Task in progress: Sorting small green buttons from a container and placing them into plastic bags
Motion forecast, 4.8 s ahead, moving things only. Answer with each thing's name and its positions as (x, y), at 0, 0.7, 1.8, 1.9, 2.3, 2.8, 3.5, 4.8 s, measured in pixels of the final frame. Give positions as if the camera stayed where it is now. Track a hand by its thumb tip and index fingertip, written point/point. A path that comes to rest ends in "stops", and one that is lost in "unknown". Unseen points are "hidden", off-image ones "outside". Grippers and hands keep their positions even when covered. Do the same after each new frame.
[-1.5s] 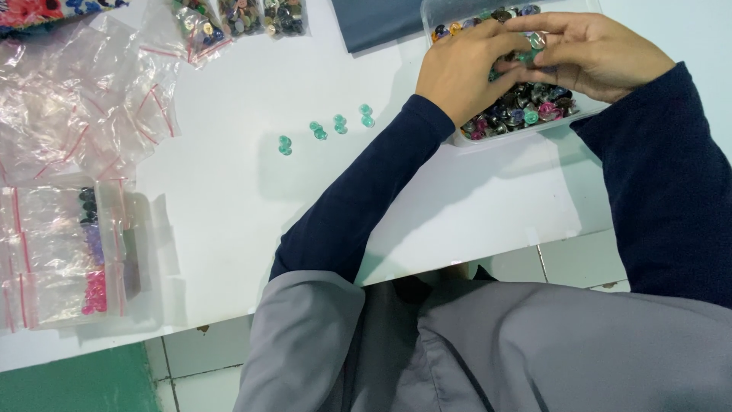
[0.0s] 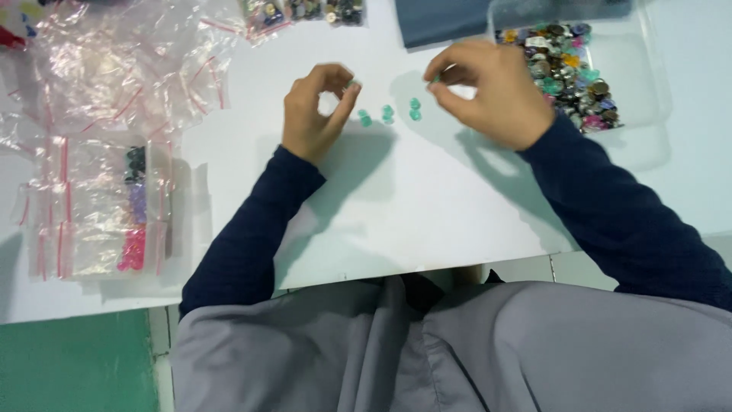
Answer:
small clear zip bag: hidden hidden hidden (232, 97) (253, 91) (271, 135) (267, 154) (253, 158)
left hand: (357, 85)/(348, 80) (294, 142)/(280, 127) (253, 109)/(241, 89) (247, 105)/(233, 90) (272, 106)/(238, 86) (280, 124)/(265, 112) (262, 116)/(281, 123) (242, 125)/(294, 141)
right hand: (432, 85)/(430, 81) (303, 134)/(284, 111) (253, 103)/(244, 88) (247, 97)/(244, 78) (276, 76)/(258, 60) (283, 112)/(269, 82) (291, 136)/(274, 108) (271, 125)/(283, 135)

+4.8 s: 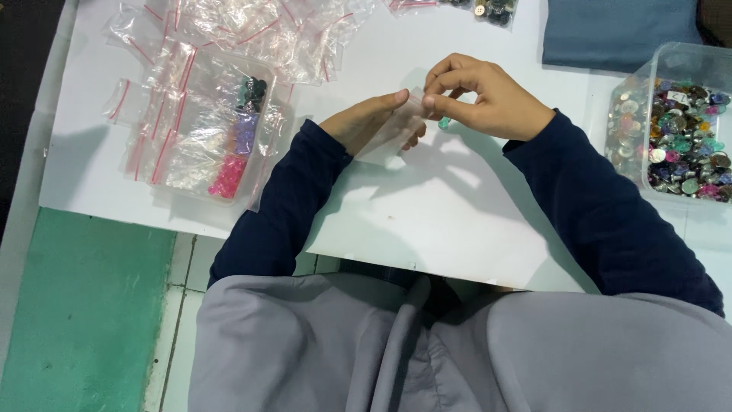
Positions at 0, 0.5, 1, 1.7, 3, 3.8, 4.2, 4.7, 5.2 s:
small clear zip bag: (391, 129) (369, 87) (387, 104) (385, 97) (396, 105) (445, 110) (441, 97) (452, 108) (449, 102)
pair of green buttons: hidden (413, 112) (443, 47) (388, 126) hidden hidden hidden hidden hidden
pair of green buttons: hidden (504, 118) (504, 118) (504, 118) (504, 118) (504, 118) (497, 118) (508, 65) hidden
left hand: (409, 94)/(435, 125) (359, 37)/(406, 53) (388, 66)/(429, 78) (379, 56)/(425, 74) (389, 63)/(439, 86) (451, 69)/(485, 94) (435, 55)/(478, 71) (458, 80)/(484, 90) (452, 67)/(483, 83)
right hand: (424, 102)/(426, 115) (419, 122)/(405, 105) (445, 52)/(442, 38) (446, 129)/(433, 121) (473, 119)/(469, 115) (473, 72)/(477, 62) (499, 129)/(489, 116) (496, 75)/(510, 62) (512, 111)/(524, 84)

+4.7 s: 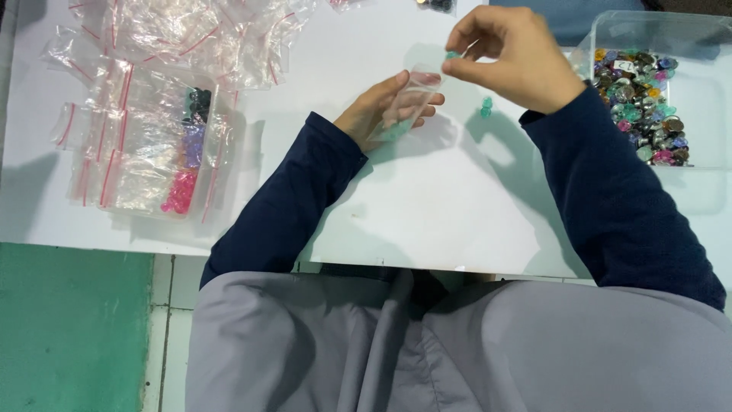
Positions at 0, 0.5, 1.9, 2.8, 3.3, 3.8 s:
small clear zip bag: (406, 104) (402, 99) (411, 84) (442, 73) (432, 78) (446, 76)
left hand: (405, 76)/(438, 82) (398, 63)/(435, 75) (369, 63)/(406, 37) (428, 114)/(423, 97) (416, 121)/(417, 104) (424, 117)/(426, 88)
right hand: (443, 67)/(456, 52) (471, 100)/(479, 72) (417, 111)/(409, 86) (433, 106)/(434, 88) (424, 107)/(426, 94) (430, 98)/(426, 92)

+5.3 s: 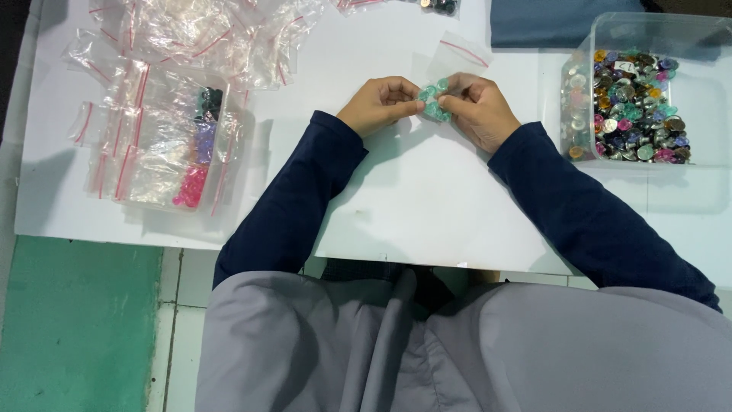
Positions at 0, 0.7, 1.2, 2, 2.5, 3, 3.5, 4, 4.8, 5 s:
small clear zip bag: (451, 78) (445, 84) (449, 93) (451, 94) (450, 98) (451, 97) (451, 94) stops
left hand: (425, 105)/(423, 103) (425, 121)/(421, 96) (424, 127)/(422, 101) (426, 122)/(426, 105) (423, 124)/(426, 110) (424, 119)/(431, 110) (422, 116)/(428, 107) (426, 103)/(424, 119) (426, 105)/(421, 120) (426, 107)/(431, 112)
right hand: (438, 100)/(444, 92) (427, 107)/(425, 107) (430, 111)/(425, 111) (429, 109)/(424, 111) (427, 112)/(426, 110) (428, 117)/(429, 107) (428, 109)/(431, 103) (434, 103)/(435, 106) (435, 105)/(434, 98) (436, 103)/(437, 103)

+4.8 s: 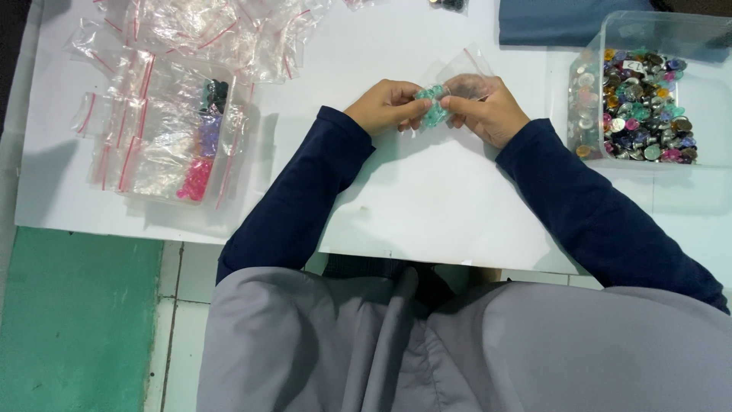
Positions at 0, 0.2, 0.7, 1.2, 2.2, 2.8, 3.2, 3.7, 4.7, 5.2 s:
small clear zip bag: (453, 88) (456, 88) (461, 86) (463, 85) (435, 63) (443, 66) (439, 79) (437, 81) (428, 76) (429, 79)
left hand: (431, 103)/(426, 119) (431, 105)/(436, 110) (433, 100)/(437, 104) (435, 99)/(437, 102) (415, 84)/(419, 82) (429, 91)/(420, 95) (437, 101)/(429, 102) stops
right hand: (440, 103)/(439, 96) (441, 101)/(442, 102) (443, 103)/(448, 107) (438, 101)/(449, 102) (453, 87)/(450, 76) (456, 81)/(453, 75) (447, 91)/(446, 90) (448, 93)/(445, 91) (439, 112)/(436, 98) (439, 113)/(435, 100)

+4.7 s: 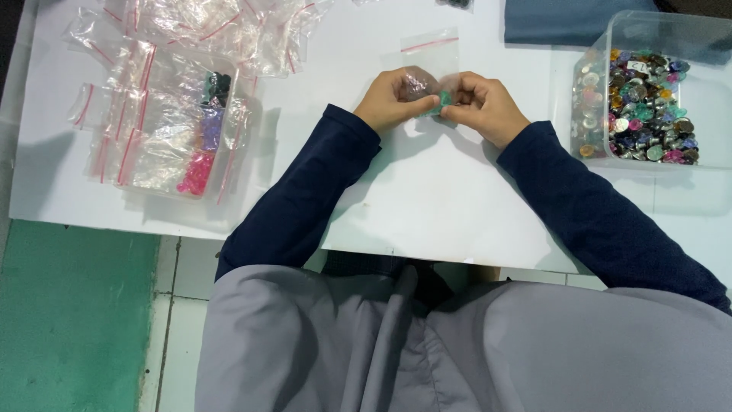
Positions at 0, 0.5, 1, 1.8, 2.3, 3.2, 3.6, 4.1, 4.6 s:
small clear zip bag: (431, 73) (432, 76) (434, 76) (434, 78) (438, 81) (455, 81) (457, 80) (463, 92) (454, 74)
left hand: (438, 100)/(436, 94) (435, 99)/(431, 97) (438, 112)/(437, 98) (446, 118)/(436, 98) (436, 90)/(439, 91) (439, 96)/(442, 86) (435, 106)/(439, 82) (441, 116)/(438, 97) (423, 99)/(427, 83)
right hand: (441, 110)/(438, 95) (442, 112)/(438, 98) (447, 94)/(449, 96) (446, 94)/(440, 96) (451, 91)/(444, 86) (444, 99)/(449, 98) (445, 97)/(439, 94) (437, 102)/(436, 108) (446, 95)/(443, 89)

